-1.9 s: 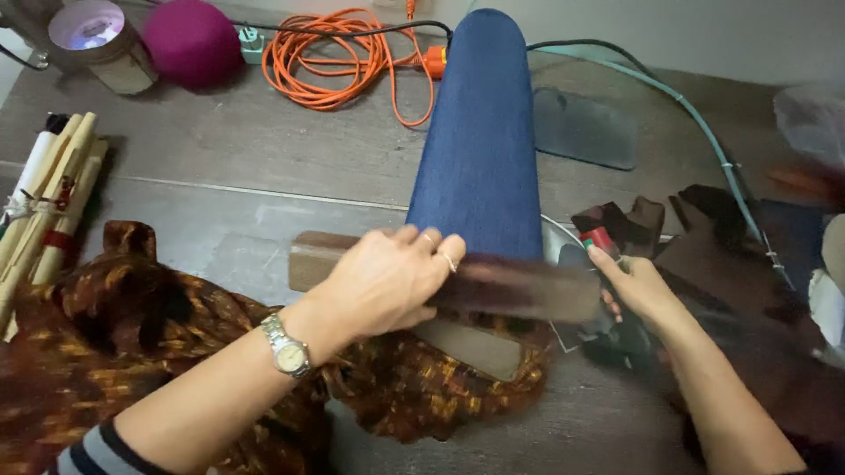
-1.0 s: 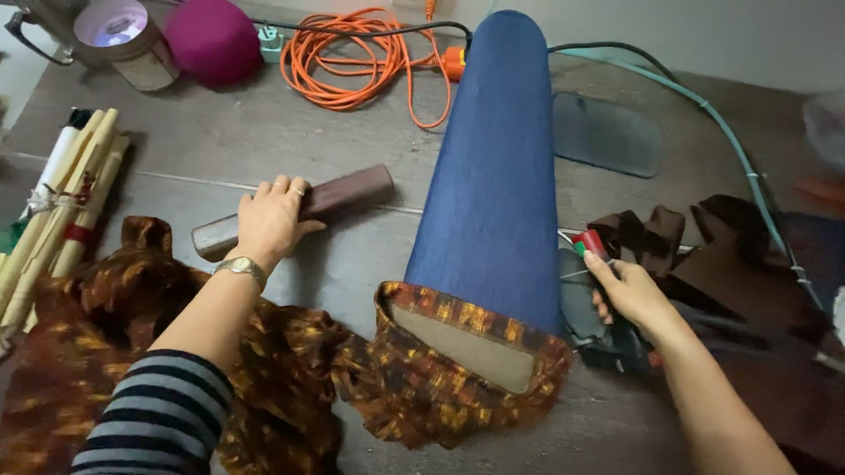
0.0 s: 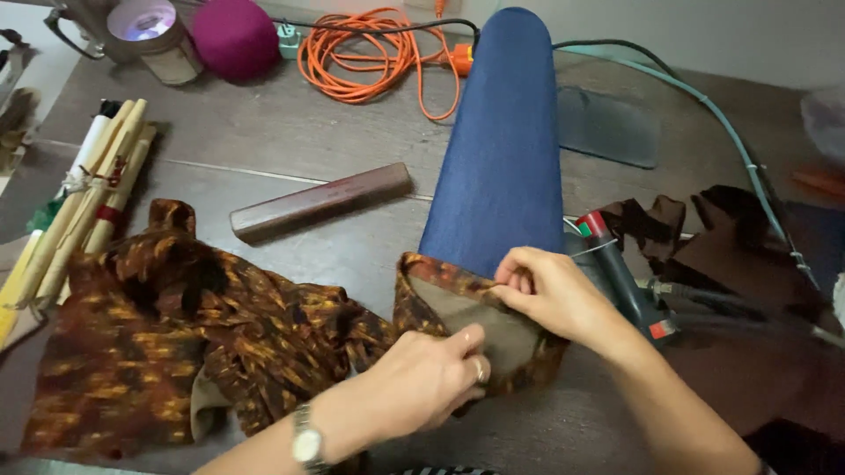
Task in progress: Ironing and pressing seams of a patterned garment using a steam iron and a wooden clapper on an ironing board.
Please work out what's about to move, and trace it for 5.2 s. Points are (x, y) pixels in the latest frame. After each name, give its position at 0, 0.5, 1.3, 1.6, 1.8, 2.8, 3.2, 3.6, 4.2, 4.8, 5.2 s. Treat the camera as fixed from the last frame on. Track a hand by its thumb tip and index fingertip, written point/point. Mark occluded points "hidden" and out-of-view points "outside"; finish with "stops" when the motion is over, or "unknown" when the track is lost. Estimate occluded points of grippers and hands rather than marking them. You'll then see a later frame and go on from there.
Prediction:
dark wooden clapper: (321, 203) (321, 203) (321, 203) (321, 203) (321, 203) (321, 203) (321, 203) (321, 203) (321, 203) (319, 202) (346, 172)
steam iron with red-tipped handle: (613, 277) (613, 277) (613, 277) (613, 277) (613, 277) (613, 277) (613, 267) (656, 245) (478, 203) (519, 214) (615, 277)
brown and orange patterned garment: (284, 336) (310, 379) (304, 311) (305, 309) (301, 311) (303, 305) (292, 313) (281, 323) (317, 310) stops
left hand: (483, 386)/(466, 376) (435, 363)/(360, 355) (438, 362)/(431, 352) (458, 322)/(433, 328) (446, 330)/(431, 292) (439, 263)/(428, 236) (398, 261)/(405, 291) (400, 289)/(385, 308) (349, 259)/(362, 273) (335, 216)/(327, 182) (358, 196)/(342, 156)
right hand: (495, 291)/(503, 292) (629, 338)/(609, 360) (597, 316)/(572, 330) (570, 321)/(569, 329) (574, 336)/(565, 325) (629, 252)/(641, 246) (584, 239)/(601, 259) (694, 240)/(694, 257) (481, 275)/(522, 266) (511, 283)/(555, 279) (619, 297)/(636, 312)

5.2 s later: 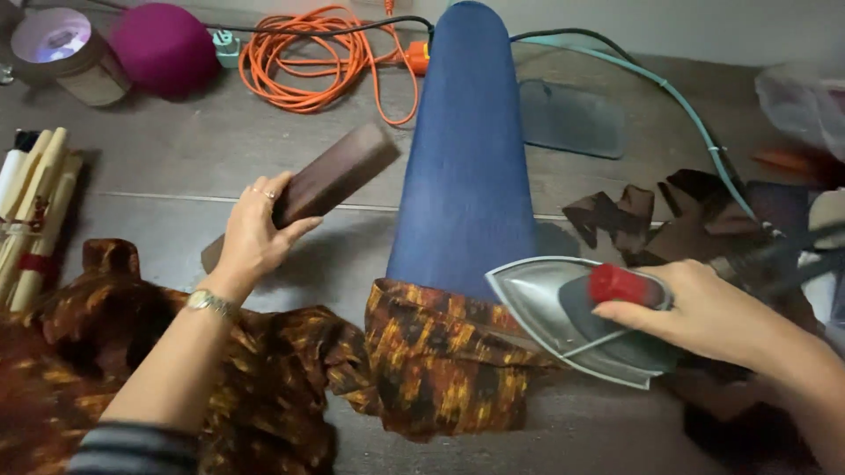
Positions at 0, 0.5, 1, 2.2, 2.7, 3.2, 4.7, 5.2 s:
dark wooden clapper: (301, 198) (472, 302) (264, 212) (271, 232) stops
steam iron with red-tipped handle: (597, 317) (636, 306) (596, 286) (609, 309) (609, 309) (609, 309) (609, 309) (594, 292)
brown and orange patterned garment: (271, 369) (271, 369) (271, 369) (240, 395) (232, 404) (272, 396) (263, 386) (265, 384)
left hand: (319, 220)/(296, 178) (480, 329)/(514, 282) (299, 222)/(267, 172) outside/(500, 471) outside (375, 308)/(380, 295) (501, 420)/(510, 377) (411, 329)/(402, 288)
right hand: (600, 311)/(617, 324) (624, 271)/(659, 323) (558, 251)/(569, 270) (471, 305)/(471, 302) (554, 473)/(576, 472) (549, 346)/(553, 350) (624, 264)/(609, 271) (564, 240)/(569, 261)

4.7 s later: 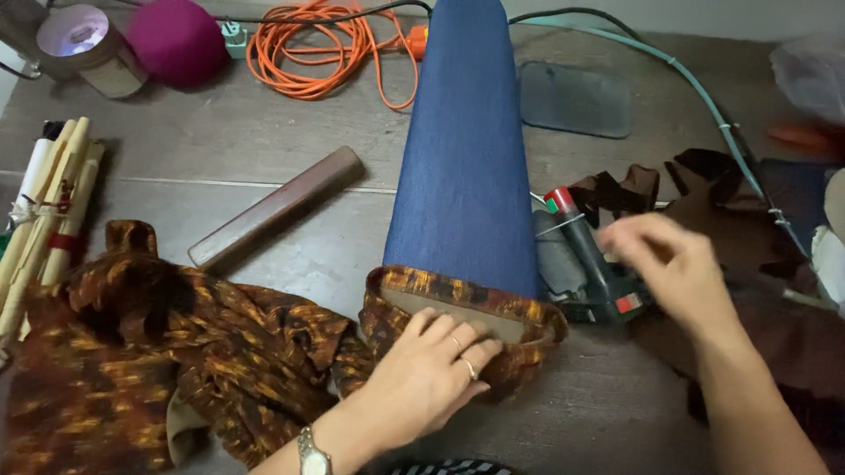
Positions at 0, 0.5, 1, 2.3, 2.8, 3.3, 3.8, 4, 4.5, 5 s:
dark wooden clapper: (276, 210) (276, 210) (276, 210) (278, 212) (350, 199) (385, 210) (282, 208) (290, 201) (277, 223) (277, 223)
steam iron with red-tipped handle: (584, 261) (577, 259) (632, 255) (529, 288) (654, 305) (601, 278) (584, 256) stops
brown and orange patterned garment: (264, 350) (264, 345) (264, 345) (264, 345) (264, 345) (264, 345) (264, 345) (264, 345) (192, 360) (233, 446)
left hand: (488, 385)/(498, 344) (397, 293)/(390, 255) (350, 289)/(363, 280) (291, 230)/(267, 197) (347, 234)/(337, 173) (388, 246)/(385, 191) (300, 226)/(278, 192) (303, 221)/(284, 188) (444, 309)/(444, 315) (406, 316)/(386, 325)
right hand: (614, 236)/(600, 244) (560, 218)/(566, 239) (686, 220)/(719, 266) (542, 298)/(589, 305) (658, 249)/(696, 314) (581, 248)/(593, 268) (555, 224)/(568, 240) (573, 214)/(584, 201) (435, 375)/(452, 372) (694, 359)/(684, 361)

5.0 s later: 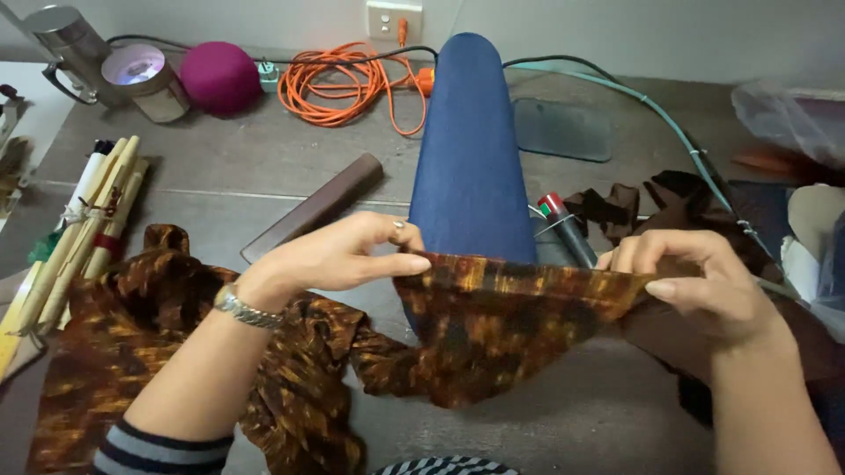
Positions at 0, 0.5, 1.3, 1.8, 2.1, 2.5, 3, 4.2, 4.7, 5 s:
steam iron with red-tipped handle: (568, 241) (568, 241) (568, 241) (568, 241) (568, 241) (568, 241) (568, 241) (567, 250) (576, 239) (593, 215)
brown and orange patterned garment: (291, 356) (296, 361) (303, 357) (309, 338) (310, 319) (320, 287) (352, 311) (321, 331) (330, 336) (328, 335)
left hand: (426, 264)/(408, 278) (409, 314)/(391, 299) (395, 238)/(389, 200) (376, 213)/(371, 216) (372, 162)/(359, 166) (355, 119)/(341, 110) (478, 148)/(462, 114) (389, 235)/(373, 247) (399, 229)/(383, 229) (385, 235)/(377, 238)
right hand: (651, 286)/(647, 293) (593, 295)/(613, 301) (556, 301)/(572, 302) (566, 313)/(576, 313) (559, 289)/(565, 290) (573, 380)/(573, 389) (538, 325)/(540, 312) (555, 243)/(571, 243) (564, 207)/(575, 229) (606, 190)/(653, 227)

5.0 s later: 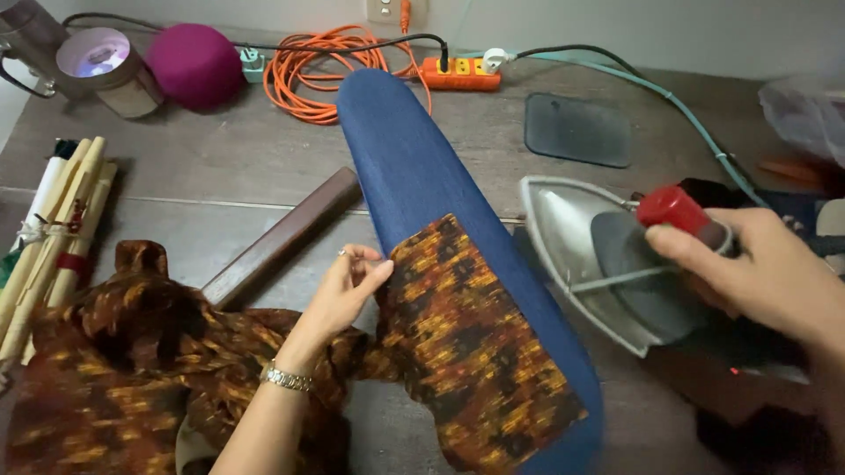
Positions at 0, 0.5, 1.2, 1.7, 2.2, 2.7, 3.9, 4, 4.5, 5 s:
steam iron with red-tipped handle: (640, 274) (509, 304) (557, 351) (556, 344) (580, 219) (553, 244) stops
brown and orange patterned garment: (323, 363) (287, 364) (287, 364) (287, 364) (287, 364) (287, 364) (255, 314) (258, 321) (296, 346) (286, 339)
left hand: (387, 264)/(378, 264) (243, 266)/(248, 272) (299, 244)/(299, 246) (295, 249)/(296, 249) (245, 289)/(249, 292) (360, 313)/(360, 297) (305, 185)/(288, 179) (325, 227)/(319, 213) (425, 474)/(435, 457) (473, 253)/(460, 206)
right hand: (651, 234)/(706, 283) (483, 302)/(531, 311) (546, 373)/(580, 362) (548, 370)/(575, 346) (554, 157)/(603, 202) (527, 205)/(555, 238) (605, 77)/(598, 72) (646, 154)/(630, 150) (566, 393)/(565, 398) (568, 231)/(578, 216)

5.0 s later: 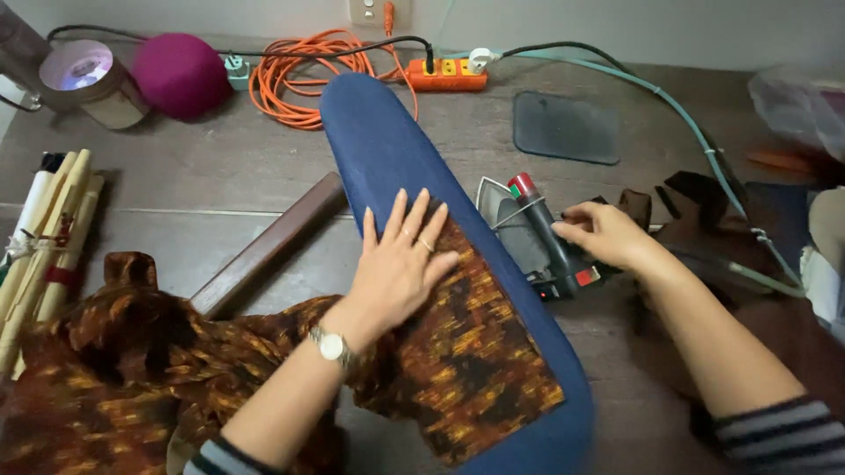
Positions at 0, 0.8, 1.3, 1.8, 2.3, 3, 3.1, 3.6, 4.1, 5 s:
steam iron with red-tipped handle: (539, 240) (570, 227) (514, 336) (426, 238) (498, 362) (484, 266) (504, 307) (629, 307) (540, 251) (536, 244)
brown and orange patterned garment: (271, 350) (297, 369) (277, 363) (277, 363) (277, 363) (277, 363) (277, 363) (277, 363) (277, 363) (264, 377)
left hand: (458, 257)/(445, 210) (425, 214)/(403, 220) (395, 198)/(380, 189) (315, 258)/(318, 261) (270, 301)/(273, 311) (305, 301)/(309, 303) (304, 307)/(306, 310) (319, 333)/(318, 325) (390, 334)/(386, 315) (388, 328)/(383, 333)
right hand: (556, 230)/(567, 216) (575, 184)/(593, 225) (542, 362)/(553, 328) (411, 215)/(491, 205) (517, 405)/(561, 375) (475, 257)/(532, 268) (520, 316)/(540, 314) (627, 270)/(676, 305) (530, 229)/(551, 241) (483, 277)/(491, 274)

